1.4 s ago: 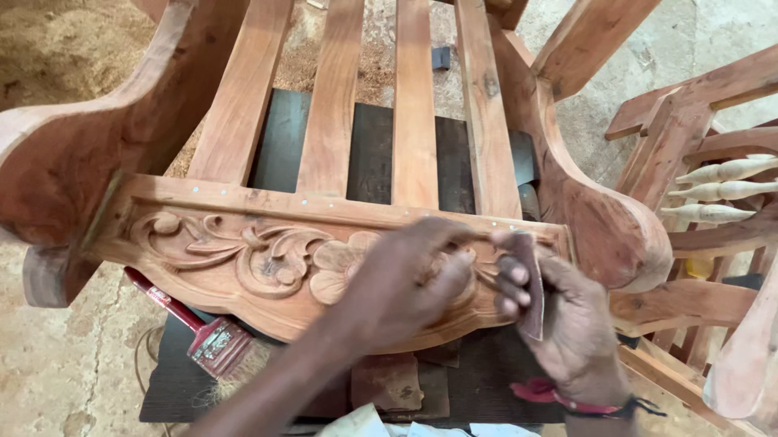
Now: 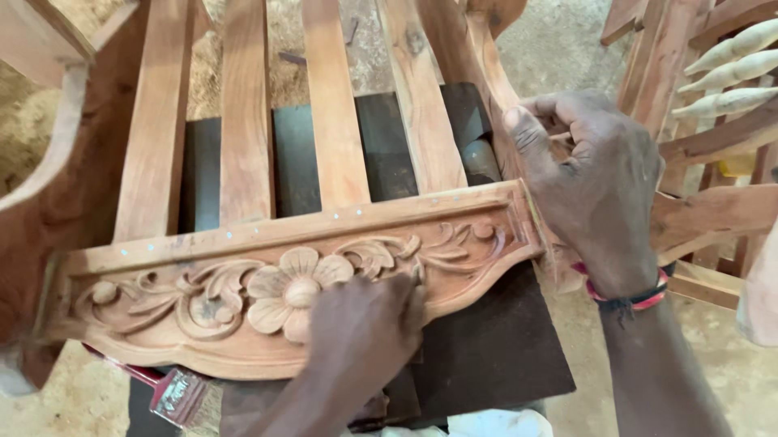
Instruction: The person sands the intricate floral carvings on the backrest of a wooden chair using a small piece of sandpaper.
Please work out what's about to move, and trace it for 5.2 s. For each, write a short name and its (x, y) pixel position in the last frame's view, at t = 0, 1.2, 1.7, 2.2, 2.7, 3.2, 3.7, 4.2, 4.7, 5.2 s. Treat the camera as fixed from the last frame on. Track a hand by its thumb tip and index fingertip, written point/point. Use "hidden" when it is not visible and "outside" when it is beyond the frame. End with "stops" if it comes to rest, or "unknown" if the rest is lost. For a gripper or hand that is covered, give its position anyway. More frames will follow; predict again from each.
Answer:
small folded brown sandpaper piece: (417, 276) (415, 267) (409, 273) hidden hidden hidden (457, 285) (464, 281) (437, 289) (467, 284)
left hand: (418, 292)/(395, 321) (426, 276)/(402, 284) (413, 290)/(389, 307) (422, 277)/(396, 295) (435, 294)/(405, 292) (425, 296)/(398, 297) (461, 285)/(424, 293) (455, 285)/(428, 293) (426, 299)/(409, 305) (449, 287)/(435, 272)
right hand: (517, 111)/(529, 112) (521, 118)/(537, 114) (525, 119)/(539, 119) (530, 125)/(543, 119) (526, 131)/(536, 144) (527, 148)/(558, 135) (545, 145)/(562, 140) (555, 142)/(571, 139) (547, 151)/(574, 148) (541, 156)/(574, 146)

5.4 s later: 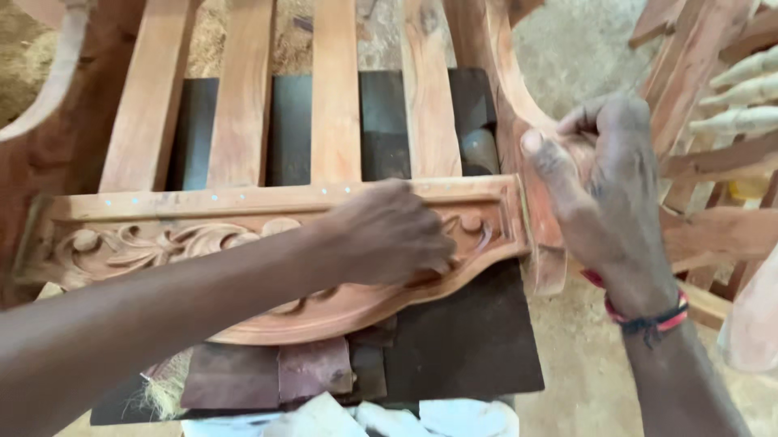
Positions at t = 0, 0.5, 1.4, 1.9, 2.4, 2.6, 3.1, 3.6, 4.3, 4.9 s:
small folded brown sandpaper piece: (438, 272) (431, 263) (443, 258) (432, 251) (439, 253) (451, 264) (455, 252) (451, 267) (444, 265) (438, 263)
left hand: (426, 263)/(424, 246) (411, 265)/(407, 253) (415, 273)/(422, 248) (423, 266)/(404, 252) (420, 260)/(407, 246) (423, 266)/(416, 255) (430, 259)/(425, 245) (432, 263)/(423, 258) (435, 261)/(422, 255) (420, 262)/(405, 271)

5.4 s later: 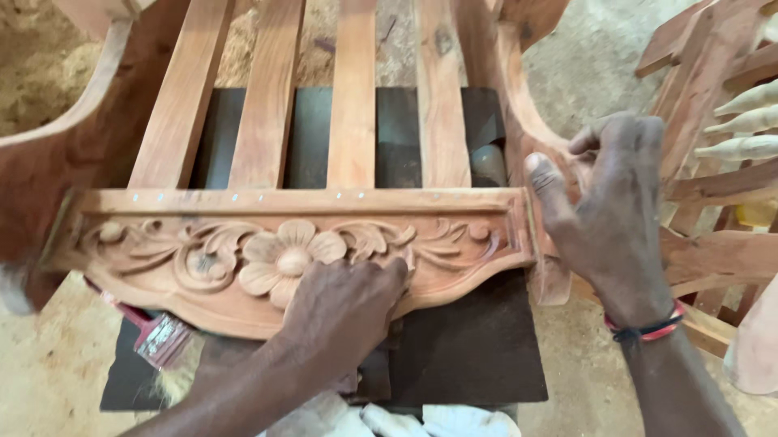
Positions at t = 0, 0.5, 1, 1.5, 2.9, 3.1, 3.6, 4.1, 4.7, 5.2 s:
small folded brown sandpaper piece: hidden hidden hidden hidden (451, 262) (476, 268) (476, 213) (472, 236) (455, 245) (475, 253)
left hand: (390, 293)/(393, 274) (431, 264)/(420, 261) (375, 291)/(377, 288) (446, 266)/(431, 258) (431, 258)/(441, 246) (466, 272)/(457, 255) (469, 173)/(480, 201) (334, 200)/(328, 189) (341, 207)/(332, 175) (338, 208)/(328, 188)
right hand: (541, 161)/(583, 155) (542, 154)/(583, 149) (545, 160)/(590, 151) (539, 158)/(585, 151) (540, 162)/(589, 157) (541, 159)/(587, 152) (445, 236)/(443, 165) (468, 243)/(462, 224) (441, 248)/(456, 240) (457, 253)/(474, 251)

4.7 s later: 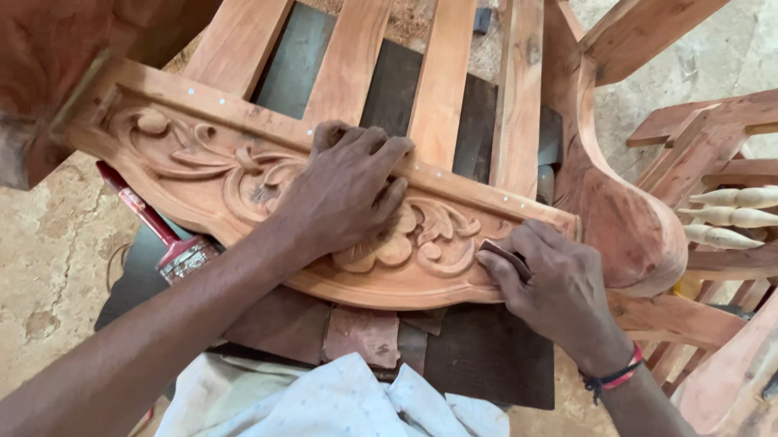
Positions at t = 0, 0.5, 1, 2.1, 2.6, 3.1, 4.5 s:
small folded brown sandpaper piece: (506, 257) (520, 270) (524, 267) (513, 256) (523, 266) (531, 299) (500, 272)
left hand: (404, 182)/(403, 145) (401, 182)/(392, 156) (402, 182)/(396, 152) (396, 184)/(396, 145) (392, 185)/(394, 146) stops
right hand: (490, 256)/(508, 253) (500, 265)/(519, 268) (503, 263)/(527, 265) (489, 245)/(501, 225) (510, 270)/(523, 253) (503, 321)/(520, 261) (512, 292)/(502, 272)

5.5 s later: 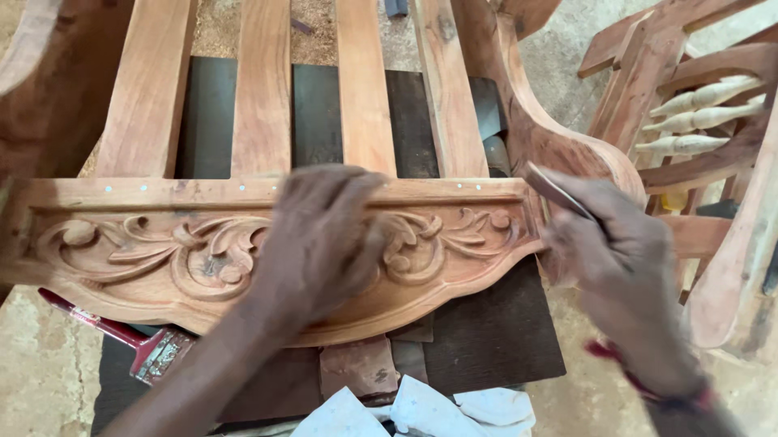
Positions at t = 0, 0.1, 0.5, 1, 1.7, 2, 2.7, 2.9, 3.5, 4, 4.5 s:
small folded brown sandpaper piece: (559, 197) (519, 177) (417, 230) (445, 237) (483, 245) (500, 249) (476, 260) (467, 249) (433, 209) (464, 216) (457, 262)
left hand: (383, 215)/(377, 177) (442, 207)/(431, 184) (421, 241)/(422, 233) (451, 275)/(477, 254) (473, 269)/(492, 251) (468, 268)/(492, 251) (454, 275)/(478, 252) (485, 259)/(514, 238) (452, 167)/(450, 153) (462, 236)/(467, 217) (425, 283)/(448, 254)
right hand: (568, 215)/(547, 178) (521, 199)/(504, 156) (601, 135)/(605, 107) (550, 136)/(572, 105) (547, 148)/(562, 123) (545, 145)/(559, 122) (544, 152)/(553, 127) (542, 152)/(553, 128) (556, 145)/(570, 122) stops

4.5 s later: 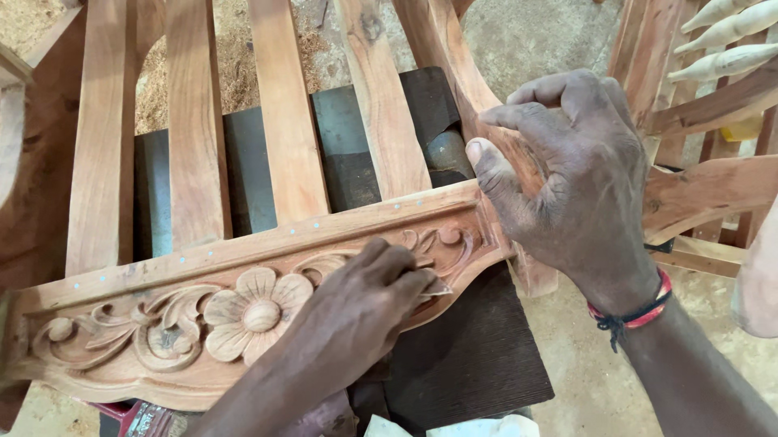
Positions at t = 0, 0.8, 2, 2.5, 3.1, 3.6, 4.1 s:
small folded brown sandpaper piece: (434, 288) (430, 293) (438, 283) (443, 285) (451, 287) stops
left hand: (401, 317)/(421, 281) (421, 301)/(429, 279) (447, 283)/(435, 274) (442, 281)/(447, 256) (442, 290)/(457, 268) (448, 292)/(479, 255) (430, 311)/(462, 276)
right hand: (478, 148)/(494, 116) (467, 155)/(494, 140) (466, 152)/(495, 138) (467, 148)/(493, 138) (464, 156)/(482, 140) (464, 161)/(484, 143) (470, 160)/(490, 146)

